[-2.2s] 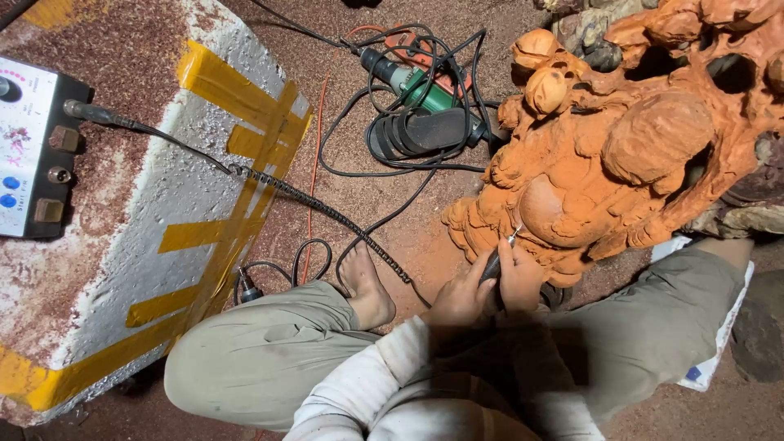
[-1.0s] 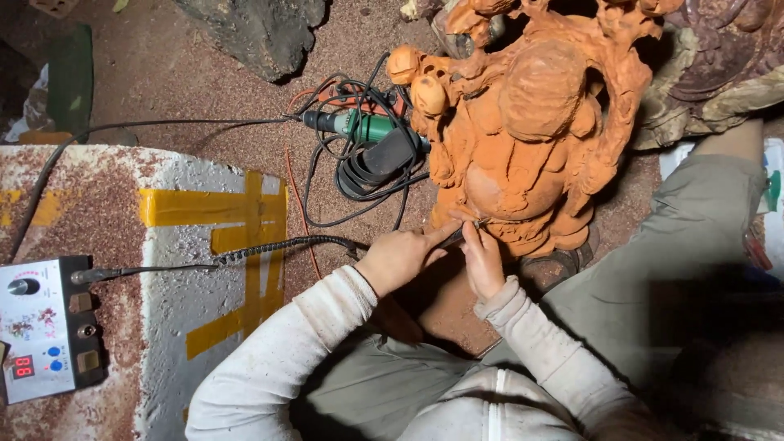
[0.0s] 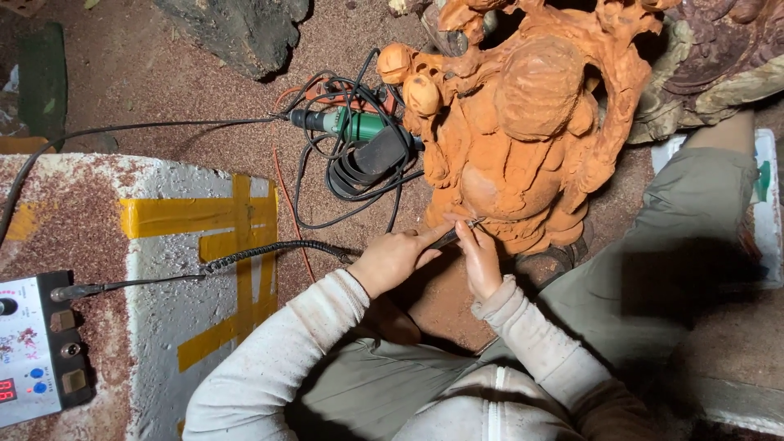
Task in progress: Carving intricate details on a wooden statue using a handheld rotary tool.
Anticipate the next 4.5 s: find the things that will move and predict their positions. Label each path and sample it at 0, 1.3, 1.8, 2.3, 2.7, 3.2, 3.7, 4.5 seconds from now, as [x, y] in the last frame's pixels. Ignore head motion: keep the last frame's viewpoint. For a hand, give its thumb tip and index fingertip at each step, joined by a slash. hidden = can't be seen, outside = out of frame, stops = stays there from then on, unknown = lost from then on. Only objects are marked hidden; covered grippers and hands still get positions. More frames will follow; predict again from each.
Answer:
black handheld rotary carving tool with coiled cord: [442, 241] [440, 239] [441, 242] [442, 245] [451, 251] [454, 252] [457, 252] [453, 258]
left hand: [435, 254]/[450, 226] [436, 251]/[451, 222] [436, 255]/[448, 226] [438, 260]/[448, 227] [447, 266]/[459, 232] [451, 269]/[460, 235] stops
right hand: [456, 214]/[446, 225] [455, 217]/[447, 222] [452, 224]/[458, 246] [452, 226]/[457, 246] [458, 231]/[461, 253] [460, 233]/[464, 253] [461, 232]/[462, 253] [460, 238]/[459, 254]

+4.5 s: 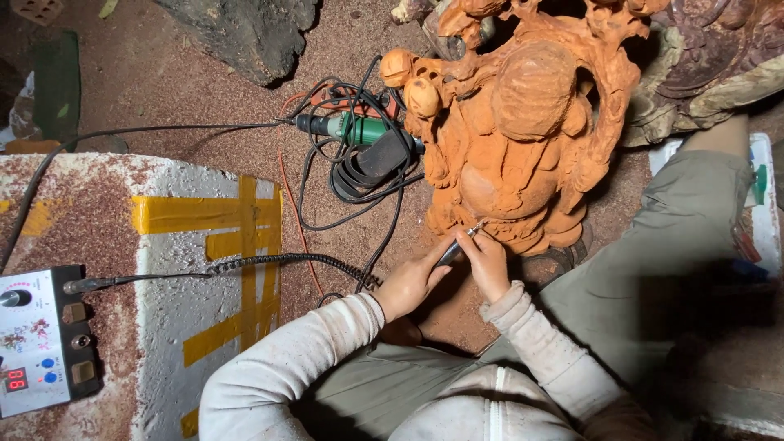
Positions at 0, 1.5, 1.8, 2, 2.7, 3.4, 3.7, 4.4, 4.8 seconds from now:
black handheld rotary carving tool with coiled cord: [448, 255] [460, 230] [448, 227] [448, 232] [396, 241] [417, 230] [425, 218] [373, 233] [364, 237]
left hand: [447, 269]/[457, 235] [456, 243]/[462, 204] [450, 238]/[452, 203] [447, 247]/[447, 209] [410, 268]/[394, 204] [437, 257]/[415, 195] [444, 238]/[426, 186] [392, 248]/[371, 191] [377, 246]/[360, 204]
right hand: [455, 236]/[455, 252] [476, 210]/[472, 232] [458, 202]/[453, 220] [458, 211]/[453, 227] [647, 289]/[640, 281] outside [604, 233]/[622, 227] [545, 237]/[536, 197] [497, 240]/[482, 228]

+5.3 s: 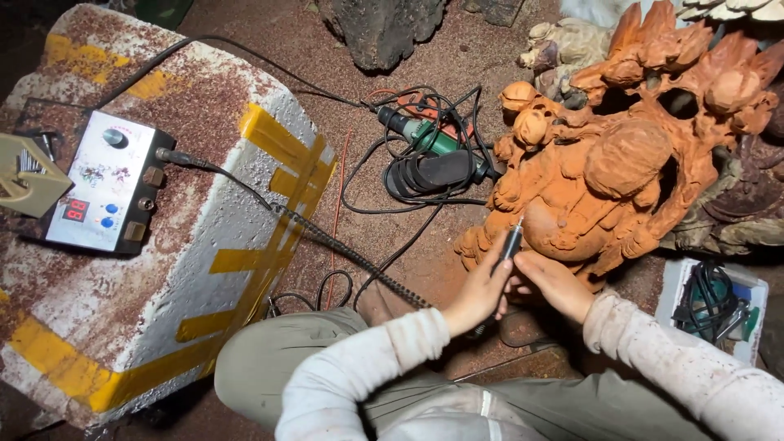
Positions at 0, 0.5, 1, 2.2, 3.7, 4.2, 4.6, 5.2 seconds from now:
black handheld rotary carving tool with coiled cord: [506, 255] [510, 246] [514, 240] [510, 247] [509, 252] [521, 263] [520, 263] [517, 258]
left hand: [507, 261]/[503, 232] [506, 247]/[513, 221] [514, 238]/[525, 216] [511, 246]/[519, 225] [507, 251]/[513, 229] [520, 264]/[522, 238] [517, 264]/[516, 241] [517, 256]/[518, 232]
right hand: [513, 256]/[504, 263] [507, 228]/[501, 247] [520, 218]/[507, 239] [514, 230]/[508, 247] [502, 237]/[502, 259] [520, 245]/[518, 269] [516, 244]/[513, 270] [514, 235]/[512, 264]

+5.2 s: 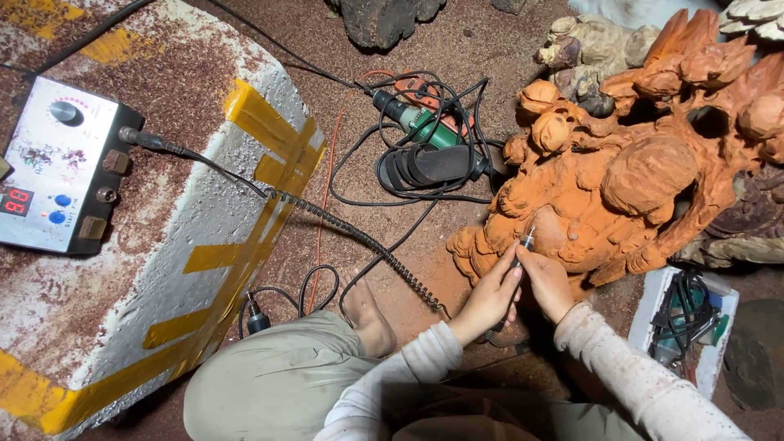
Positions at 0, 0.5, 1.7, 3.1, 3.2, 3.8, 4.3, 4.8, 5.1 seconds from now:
black handheld rotary carving tool with coiled cord: [513, 269] [514, 260] [526, 284] [524, 280] [523, 278] [531, 270] [467, 253] [473, 248] [473, 236]
left hand: [515, 269]/[516, 242] [513, 262]/[516, 237] [525, 289]/[521, 259] [523, 281]/[517, 252] [522, 280]/[514, 253] [519, 286]/[520, 247] [465, 291]/[463, 251] [461, 295]/[455, 255] [403, 354]/[402, 311]
right hand: [512, 246]/[508, 275] [511, 240]/[507, 269] [521, 261]/[520, 290] [520, 257]/[518, 287] [517, 257]/[517, 287] [528, 262]/[528, 285] [462, 236]/[458, 245] [462, 219]/[462, 230] [466, 198]/[465, 217]

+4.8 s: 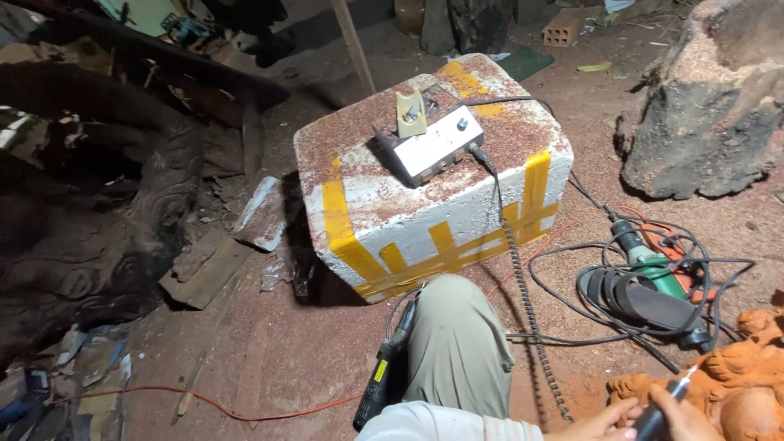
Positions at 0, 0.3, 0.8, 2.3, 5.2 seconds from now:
black handheld rotary carving tool with coiled cord: [655, 415] [660, 409] [667, 395] [693, 436] [684, 424]
left hand: [627, 430]/[635, 400] [569, 399]/[588, 369] outside outside outside
right hand: [654, 388]/[644, 401] [675, 367]/[659, 386] [682, 357]/[667, 373] [705, 395]/[688, 415] [693, 379]/[678, 400]

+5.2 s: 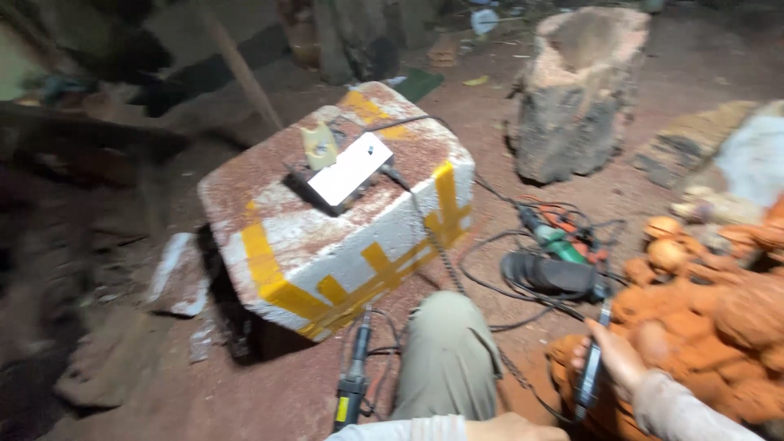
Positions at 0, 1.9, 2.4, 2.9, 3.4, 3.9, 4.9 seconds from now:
black handheld rotary carving tool with coiled cord: [593, 361] [591, 361] [601, 362] [617, 368] [618, 367] [571, 348] [564, 370]
right hand: [592, 322]/[586, 342] [591, 321]/[583, 340] [605, 322]/[596, 340] [621, 330]/[609, 351] [622, 334]/[611, 354] [583, 312]/[570, 326] [574, 355]/[557, 372]

